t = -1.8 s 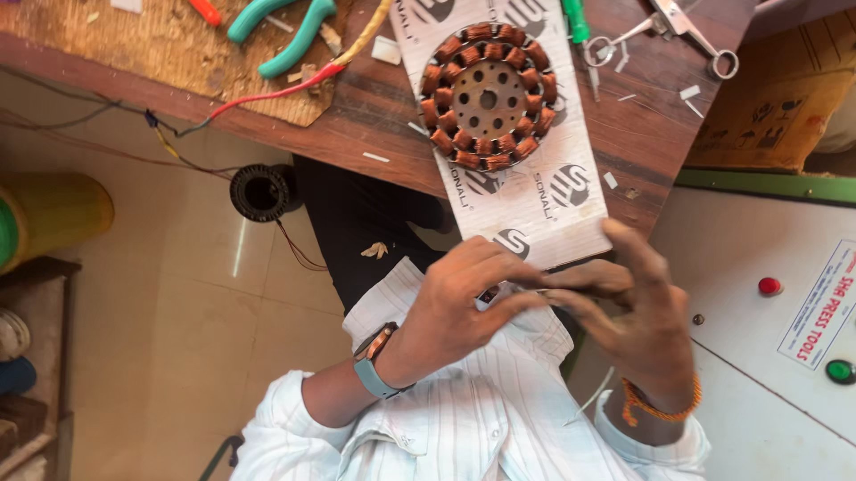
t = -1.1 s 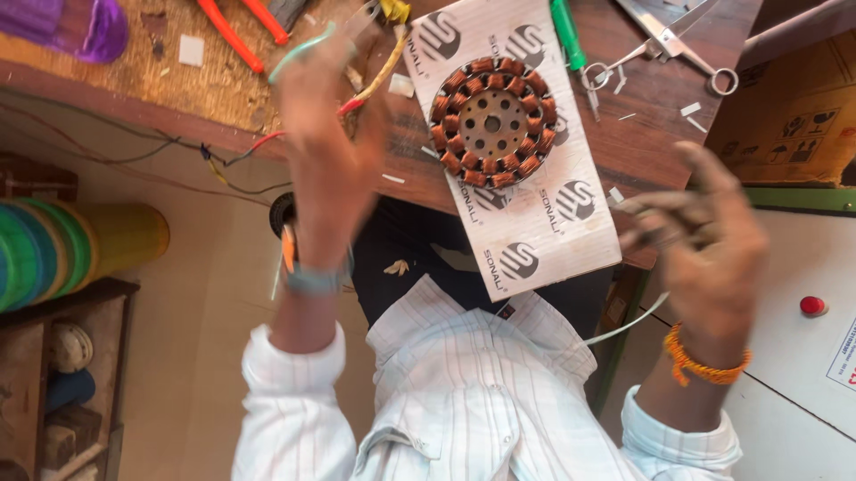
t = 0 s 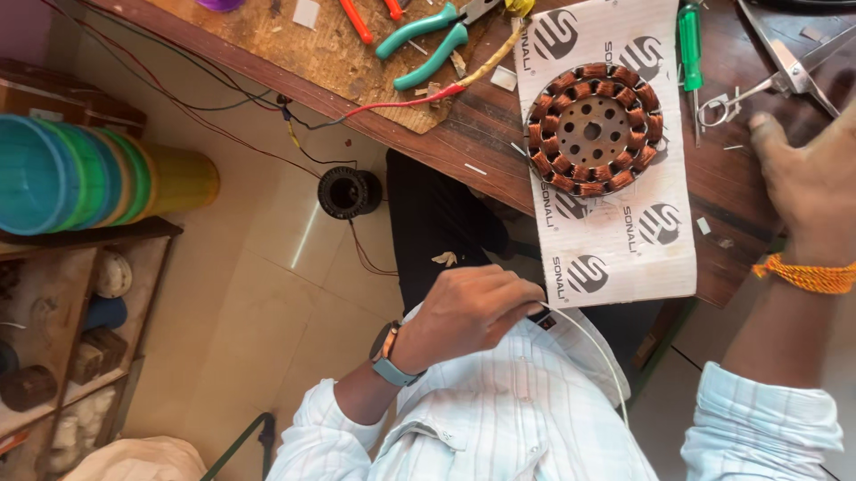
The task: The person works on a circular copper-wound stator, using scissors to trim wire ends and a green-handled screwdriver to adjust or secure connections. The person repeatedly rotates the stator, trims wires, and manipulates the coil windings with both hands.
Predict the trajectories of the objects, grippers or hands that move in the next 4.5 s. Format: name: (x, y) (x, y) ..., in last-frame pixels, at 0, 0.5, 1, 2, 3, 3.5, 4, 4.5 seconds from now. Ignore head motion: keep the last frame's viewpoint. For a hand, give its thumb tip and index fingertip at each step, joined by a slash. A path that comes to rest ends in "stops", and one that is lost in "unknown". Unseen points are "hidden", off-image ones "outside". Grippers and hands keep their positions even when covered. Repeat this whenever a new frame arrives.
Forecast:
steel scissors: (790, 73) (785, 77) (781, 76) hidden (608, 261) (607, 247) (713, 90) (709, 83)
long white insulating sleeve: (598, 345) (575, 298) (534, 258) (623, 242) (654, 248) (656, 245) (692, 160) (667, 118)
short white sleeve piece: hidden hidden hidden hidden hidden (602, 206) (521, 213) (570, 260)
left hand: (537, 310)/(538, 296) (514, 266)/(516, 256) (490, 238)/(490, 228) (552, 213)/(557, 199) (593, 221)/(604, 204) (583, 206)/(595, 198) (511, 218)/(512, 200) (558, 265)/(558, 250)
right hand: (755, 125)/(830, 86) (735, 145)/(826, 74) (703, 134)/(800, 51) unknown

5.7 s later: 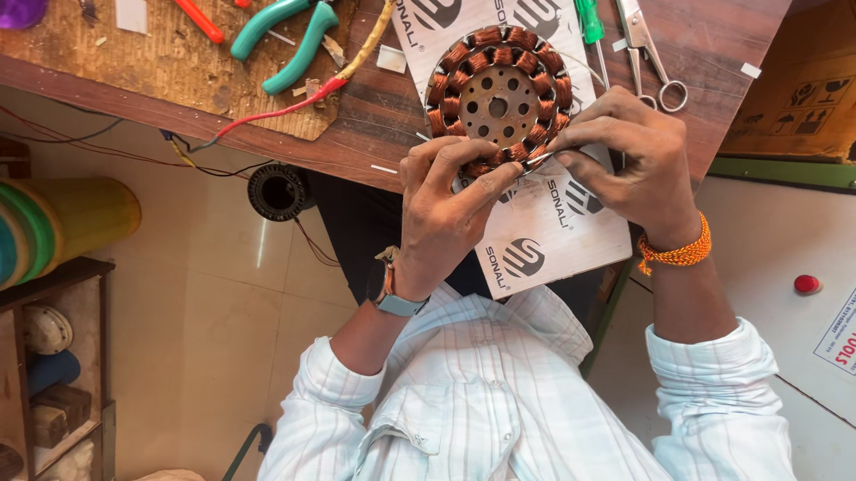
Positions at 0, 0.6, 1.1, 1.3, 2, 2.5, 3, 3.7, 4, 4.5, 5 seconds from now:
copper-wound circular stator: (499, 106) (494, 103) (493, 104) (494, 103) (490, 106) (487, 106) (485, 107) (483, 108) stops
short white sleeve piece: (536, 159) (530, 164) (531, 165) (530, 164) (529, 166) (529, 164) (527, 163) (521, 167) stops
left hand: (501, 186)/(513, 166) (506, 189)/(507, 168) (502, 190)/(509, 171) (502, 190)/(509, 170) (498, 189)/(507, 170) (499, 189)/(508, 168) (497, 191)/(506, 167) (503, 182)/(493, 164) (502, 183)/(492, 167) (503, 185)/(493, 167) (499, 194)/(499, 176)
right hand: (558, 156)/(561, 139) (548, 162)/(552, 146) (549, 163)/(551, 145) (548, 165)/(551, 146) (548, 164)/(550, 145) (547, 162)/(550, 142) (549, 161)/(548, 140) (542, 166)/(543, 146) (541, 170)/(540, 150) (541, 168)/(529, 147) (533, 172)/(529, 151)

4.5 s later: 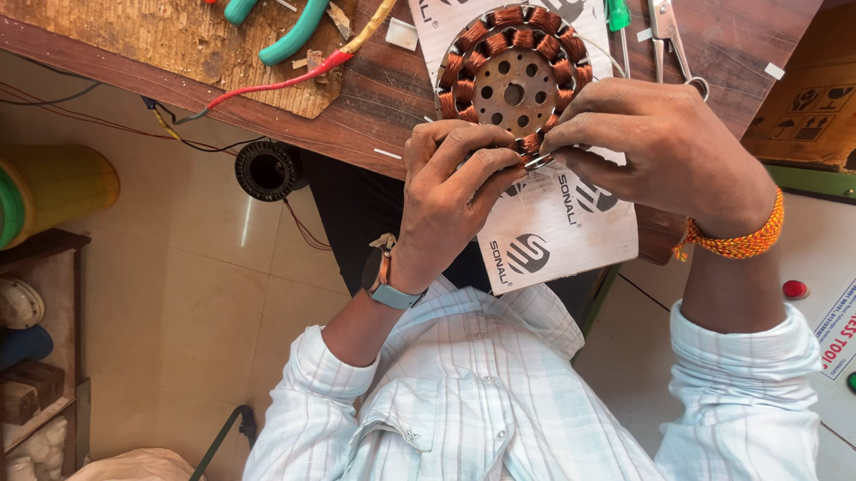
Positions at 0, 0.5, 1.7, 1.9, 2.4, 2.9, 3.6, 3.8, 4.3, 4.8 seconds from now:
copper-wound circular stator: (514, 91) (513, 92) (507, 85) (506, 82) (501, 85) (498, 87) (497, 86) (499, 86) (504, 89) (526, 82)
left hand: (522, 177)/(515, 157) (518, 186)/(521, 167) (526, 176)/(526, 150) (527, 178)/(524, 147) (524, 178)/(521, 147) (522, 176)/(517, 148) (525, 181)/(517, 145) (524, 180)/(519, 146) (520, 173)/(521, 150) (520, 185)/(540, 116)
right hand: (563, 161)/(555, 137) (554, 165)/(553, 142) (558, 167)/(557, 150) (553, 157)/(553, 139) (538, 151)/(547, 138) (530, 152)/(543, 138) (531, 164)/(544, 141) (540, 163)/(544, 147) (540, 168)/(539, 153) (582, 217)/(608, 119)

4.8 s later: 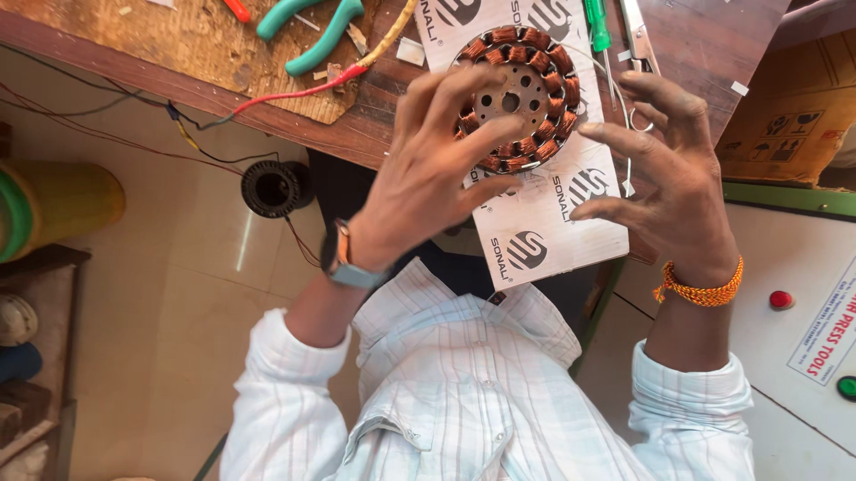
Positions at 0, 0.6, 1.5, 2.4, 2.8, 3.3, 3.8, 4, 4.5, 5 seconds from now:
copper-wound circular stator: (512, 100) (543, 95) (557, 160) (562, 153) (564, 156) (565, 170) (561, 169) (550, 174) (556, 176) (541, 164)
left hand: (510, 192)/(524, 128) (526, 188)/(575, 12) (556, 197)/(574, 126) (562, 187)/(579, 123) (565, 189)/(581, 127) (564, 203)/(578, 144) (557, 191)/(553, 140) (550, 191)/(541, 142) (561, 198)/(563, 140) (543, 183)/(525, 139)
right hand: (565, 220)/(583, 132) (562, 205)/(585, 127) (571, 168)/(603, 124) (586, 183)/(606, 118) (591, 191)/(610, 130) (572, 196)/(603, 149) (560, 191)/(592, 142) (579, 234)/(609, 164) (746, 279)/(713, 255) (764, 304)/(720, 281)

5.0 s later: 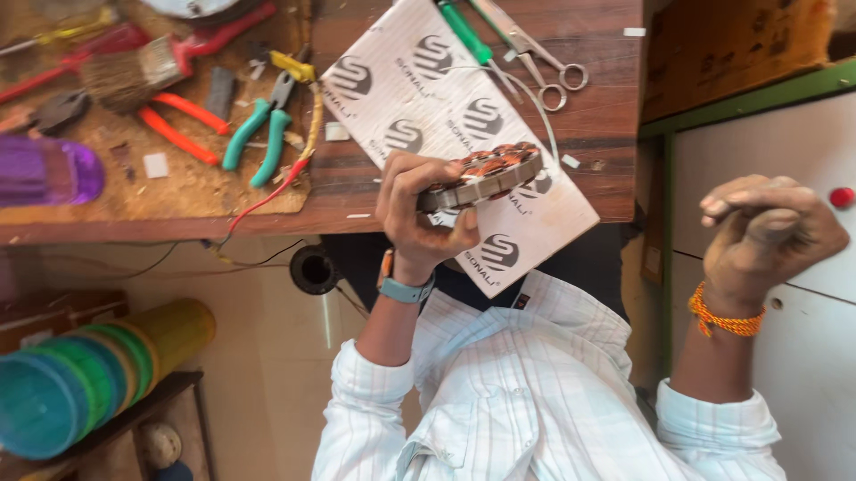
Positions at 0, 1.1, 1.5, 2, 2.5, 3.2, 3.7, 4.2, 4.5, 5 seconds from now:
copper-wound circular stator: (481, 179) (483, 181) (484, 183) (488, 181) (497, 181) (520, 195) (351, 250) (324, 199) (350, 162) (278, 246)
left hand: (479, 199)/(448, 169) (483, 206)/(456, 177) (480, 208)/(457, 178) (488, 208)/(463, 177) (499, 205)/(473, 171) (524, 224)/(514, 172) (394, 248)/(353, 209) (389, 202)/(368, 170) (405, 184)/(393, 147) (398, 210)/(389, 174)
right hand: (779, 224)/(736, 211) (741, 196)/(706, 206) (705, 186)/(674, 199) (561, 237)/(562, 210) (523, 230)/(539, 183) (538, 206)/(550, 167) (574, 262)/(554, 222) (778, 265)/(778, 258) (743, 283)/(747, 281) (736, 255)/(742, 260)

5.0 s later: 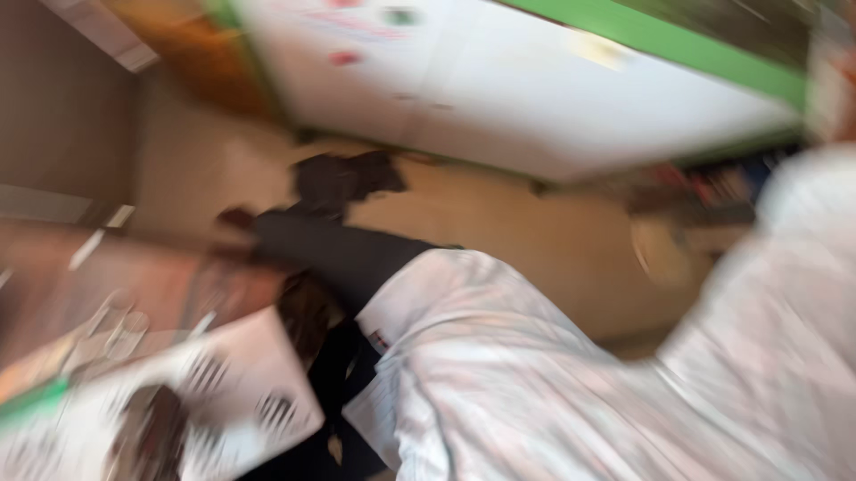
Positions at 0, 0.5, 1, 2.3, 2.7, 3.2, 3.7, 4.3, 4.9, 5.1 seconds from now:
copper-wound circular stator: (150, 438) (273, 263) (256, 273) (262, 274) (246, 280) (223, 269) (211, 271) (205, 268) (209, 265) (202, 268)
short white sleeve piece: hidden hidden (295, 270) (312, 283) (295, 289) hidden hidden hidden (269, 280) (262, 283)
flat white insulation strip: hidden hidden (403, 124) (277, 264) (271, 276) (245, 279) (235, 281) (250, 287) (256, 284) (271, 286)
white SONALI cardboard sheet: (154, 421) (154, 421) (154, 421) (154, 421) (154, 421) (143, 283) (136, 281) (141, 266) stops
left hand: (230, 309)/(185, 296) (300, 284)/(256, 259) (308, 293)/(275, 283) (326, 303)/(299, 326) (311, 306)/(283, 324) (280, 295)/(275, 284) (275, 295)/(240, 273) (238, 309)/(195, 307) (224, 295)/(206, 281) (233, 291)/(216, 279)
right hand: (500, 80)/(509, 78) (422, 74)/(428, 76) (386, 64)/(391, 62) (244, 234)/(230, 231) (233, 255)/(216, 256) (225, 258)/(199, 265) (208, 267)/(169, 270) (232, 266)/(200, 271) (314, 277)/(299, 279) (308, 281)/(289, 283)

